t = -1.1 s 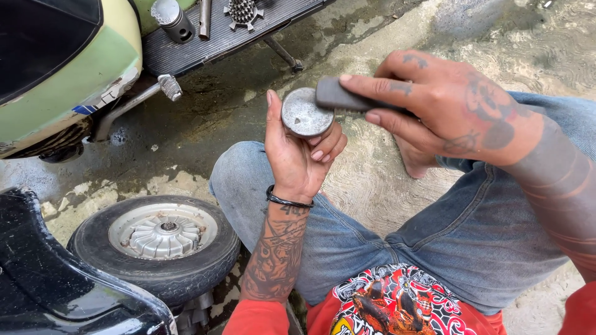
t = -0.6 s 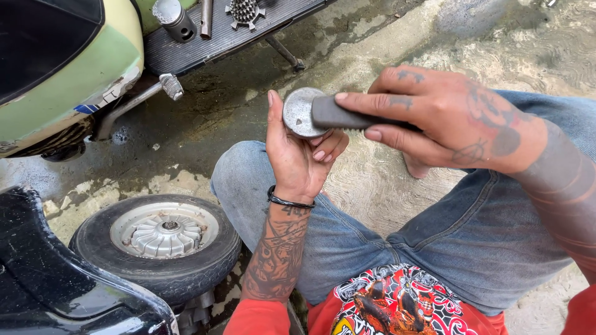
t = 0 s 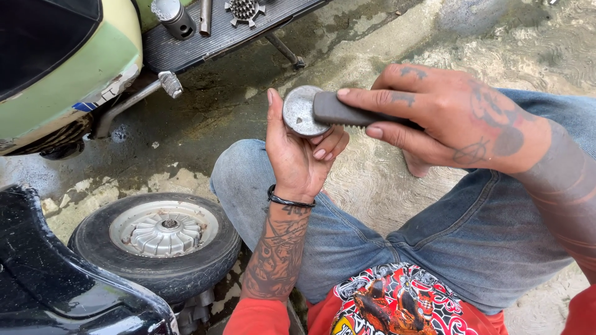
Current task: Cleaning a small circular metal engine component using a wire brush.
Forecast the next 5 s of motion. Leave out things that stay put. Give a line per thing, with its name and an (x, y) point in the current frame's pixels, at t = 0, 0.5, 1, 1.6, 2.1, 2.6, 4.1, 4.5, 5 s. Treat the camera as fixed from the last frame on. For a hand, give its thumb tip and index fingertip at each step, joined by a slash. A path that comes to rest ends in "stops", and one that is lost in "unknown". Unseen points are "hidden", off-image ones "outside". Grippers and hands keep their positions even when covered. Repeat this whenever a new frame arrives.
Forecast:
dark-handled wire brush: (362, 111) (365, 100) (365, 99) (366, 102) (362, 122) (367, 112) (370, 119) stops
right hand: (381, 128)/(347, 91) (381, 125)/(349, 86) (384, 124)/(350, 85) (384, 128)/(350, 88) (383, 136)/(346, 105) (387, 133)/(351, 102) (392, 138)/(357, 109) (392, 131)/(358, 105) (392, 132)/(357, 104)

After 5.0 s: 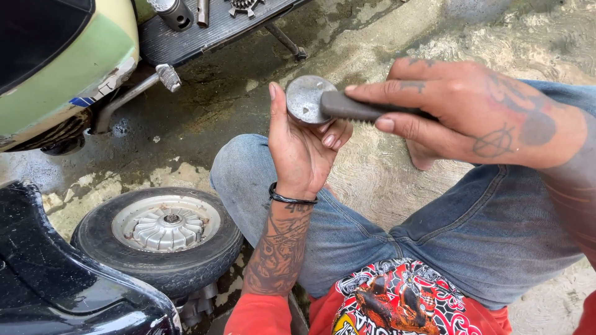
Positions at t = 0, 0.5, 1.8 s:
dark-handled wire brush: (371, 109) (368, 114) (372, 92)
left hand: (269, 88)/(323, 102) (270, 90)/(319, 92) (278, 90)/(323, 83)
right hand: (394, 124)/(357, 95) (390, 131)/(356, 104) (394, 116)/(360, 76)

